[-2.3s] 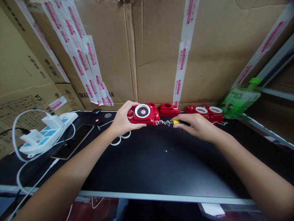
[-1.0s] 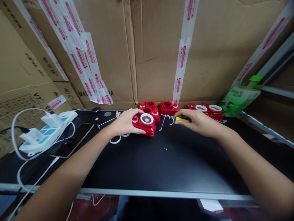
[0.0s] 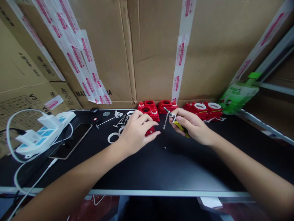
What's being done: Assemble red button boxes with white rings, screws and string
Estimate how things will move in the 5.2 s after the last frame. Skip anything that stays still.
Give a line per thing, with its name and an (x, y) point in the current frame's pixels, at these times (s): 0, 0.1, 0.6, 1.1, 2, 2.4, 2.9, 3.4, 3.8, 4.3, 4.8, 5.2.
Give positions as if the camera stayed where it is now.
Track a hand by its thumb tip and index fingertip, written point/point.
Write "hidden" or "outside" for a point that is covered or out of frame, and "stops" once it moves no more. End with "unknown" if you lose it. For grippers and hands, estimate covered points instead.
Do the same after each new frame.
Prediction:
yellow and green screwdriver: (177, 123) (177, 124) (178, 126) (189, 110) (176, 127) (167, 133) (168, 131) (169, 131) (169, 130) (171, 128) (171, 128) (170, 130)
white string with screw: (169, 117) (168, 118) (168, 123) (171, 113) (150, 132) (153, 133) (155, 134) (157, 135) stops
left hand: (159, 131)/(158, 125) (161, 134)/(160, 125) (162, 136)/(163, 134) (156, 130)/(157, 128) (150, 114)/(148, 113) (155, 121)/(152, 120) (157, 125)/(153, 125) (158, 126)/(154, 124) (157, 126)/(153, 123) (156, 125)/(150, 123) (154, 122)/(153, 120) (152, 127)/(151, 127)
right hand: (175, 116)/(173, 122) (174, 117)/(173, 124) (177, 119)/(173, 126) (187, 104)/(186, 105) (175, 123)/(173, 134) (165, 131)/(164, 141) (166, 132)/(164, 139) (166, 131)/(165, 138) (166, 130)/(165, 137) (166, 128)/(162, 128) (166, 127)/(162, 127) (165, 130)/(163, 131)

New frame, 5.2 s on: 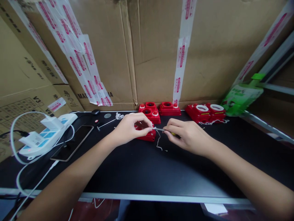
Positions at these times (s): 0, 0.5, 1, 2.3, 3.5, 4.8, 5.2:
red button box with white ring: (144, 131) (144, 131) (145, 131) (144, 124) stops
yellow and green screwdriver: (171, 133) (170, 137) (177, 132) (177, 133) (177, 130) (177, 124) (179, 129)
white string with screw: (158, 139) (159, 141) (159, 140) (164, 135) (163, 133) stops
left hand: (152, 130)/(151, 129) (153, 133)/(154, 134) (154, 135)/(154, 124) (142, 134)/(142, 116) (142, 131)/(145, 116) (145, 128)/(143, 112) (145, 132)/(144, 114)
right hand: (166, 133)/(164, 133) (165, 137)/(165, 146) (170, 133)/(171, 139) (170, 134)/(172, 138) (169, 132)/(172, 132) (175, 127)/(168, 123) (177, 133)/(173, 127)

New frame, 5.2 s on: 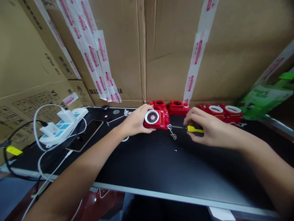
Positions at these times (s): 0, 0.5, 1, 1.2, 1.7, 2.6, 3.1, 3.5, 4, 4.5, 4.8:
red button box with white ring: (155, 119) (154, 115) stops
yellow and green screwdriver: (191, 129) (190, 119) (190, 112) (187, 109) (186, 111) (186, 112) (186, 113) (186, 115) (184, 116) (187, 118) (184, 116)
white string with screw: (172, 132) (169, 128) (169, 126) (167, 125) (166, 126) stops
left hand: (154, 130)/(154, 112) (154, 125)/(151, 108) (154, 122)/(149, 105) (154, 120)/(148, 104) (153, 121)/(149, 105) (153, 122)/(149, 105) (153, 122)/(150, 106) (152, 122)/(149, 105) (151, 122)/(149, 106) (153, 124)/(151, 108) (151, 123)/(149, 107)
right hand: (188, 133)/(185, 126) (191, 122)/(192, 110) (203, 110)/(204, 107) (200, 104)/(197, 103) (200, 105)/(204, 110) (197, 111)/(198, 108) (198, 110)/(197, 109) (198, 107)/(198, 117) (193, 112)/(196, 117) (194, 110)/(198, 120) (193, 117)/(194, 114)

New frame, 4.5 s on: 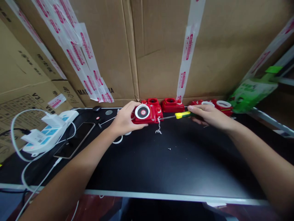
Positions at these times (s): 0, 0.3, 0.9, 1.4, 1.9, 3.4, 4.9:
red button box with white ring: (147, 114) (145, 113) (144, 110) (146, 113) (146, 113) (146, 124) (141, 123)
yellow and green screwdriver: (180, 115) (177, 114) (174, 115) (175, 118) (176, 119) (178, 122) (181, 128)
white string with screw: (159, 126) (157, 125) (154, 124) (155, 125) (154, 127) (157, 130) (155, 138)
left hand: (146, 124)/(143, 108) (145, 123)/(141, 107) (143, 121)/(139, 104) (145, 123)/(142, 107) (145, 124)/(143, 107) (154, 129)/(155, 118) (147, 138)/(148, 140)
right hand: (186, 107)/(191, 117) (185, 115)/(187, 112) (180, 120)/(183, 115) (179, 117)/(182, 118) (179, 124)/(180, 116) (179, 115)/(184, 124) (176, 123)/(177, 122)

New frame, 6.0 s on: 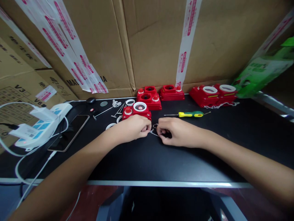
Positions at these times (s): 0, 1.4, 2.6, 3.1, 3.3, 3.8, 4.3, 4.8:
white string with screw: (155, 130) (163, 132) (167, 135) (164, 139) (161, 142) stops
left hand: (145, 131)/(146, 134) (159, 130)/(163, 130) (174, 140)/(172, 134) (166, 140)/(159, 143) (162, 141)/(155, 145) (162, 137)/(159, 141) (164, 139)/(157, 143) (157, 134)/(158, 136)
right hand: (164, 137)/(162, 139) (165, 138)/(167, 135) (166, 144)/(172, 139) (165, 142)/(170, 144) (163, 146)/(166, 149) (163, 139)/(166, 139) (163, 140)/(168, 143) (164, 137)/(164, 140)

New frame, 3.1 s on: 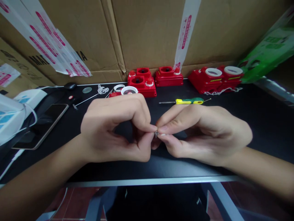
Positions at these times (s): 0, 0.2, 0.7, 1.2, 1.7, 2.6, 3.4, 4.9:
yellow and green screwdriver: (181, 102) (181, 102) (181, 102) (181, 102) (181, 102) (181, 102) (181, 102) (179, 87)
white string with screw: (156, 134) (152, 138) (155, 135) (156, 136) (154, 136) (150, 138) (150, 135) (138, 112)
left hand: (159, 135)/(148, 141) (153, 136)/(142, 144) (154, 131)/(148, 138) (156, 133)/(146, 140) (148, 126)/(149, 130) (145, 131)/(138, 131) (146, 112)/(149, 113) (135, 86)/(134, 93)
right hand: (156, 138)/(164, 143) (154, 145)/(158, 149) (154, 134)/(158, 135) (154, 134)/(161, 140) (156, 130)/(156, 135) (154, 132)/(153, 132) (148, 125)/(155, 119) (168, 98)/(176, 104)

